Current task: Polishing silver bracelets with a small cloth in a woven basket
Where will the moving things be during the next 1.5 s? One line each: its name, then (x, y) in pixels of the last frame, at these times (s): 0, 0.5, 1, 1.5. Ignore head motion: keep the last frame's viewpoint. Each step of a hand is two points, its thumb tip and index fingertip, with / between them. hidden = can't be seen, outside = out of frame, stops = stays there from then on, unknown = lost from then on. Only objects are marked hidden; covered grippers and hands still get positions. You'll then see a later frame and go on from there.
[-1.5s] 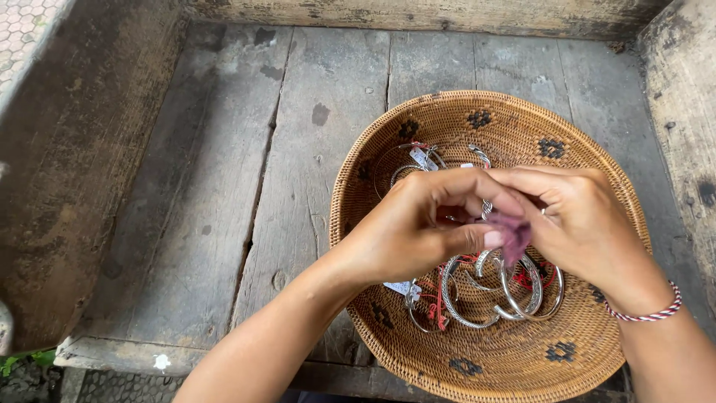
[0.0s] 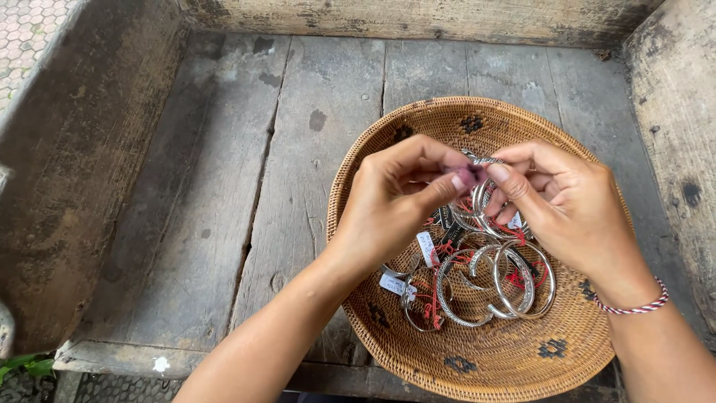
small purple polishing cloth: (463, 178) (472, 155) (470, 183) (479, 192)
patterned silver bracelet: (484, 163) (490, 161) (482, 180) (488, 178)
left hand: (470, 183)/(467, 172) (464, 170)/(470, 157) (469, 187)/(464, 179) (473, 196)/(475, 183)
right hand: (492, 177)/(486, 168) (495, 173)/(489, 177) (483, 196)/(477, 204) (495, 189)/(483, 194)

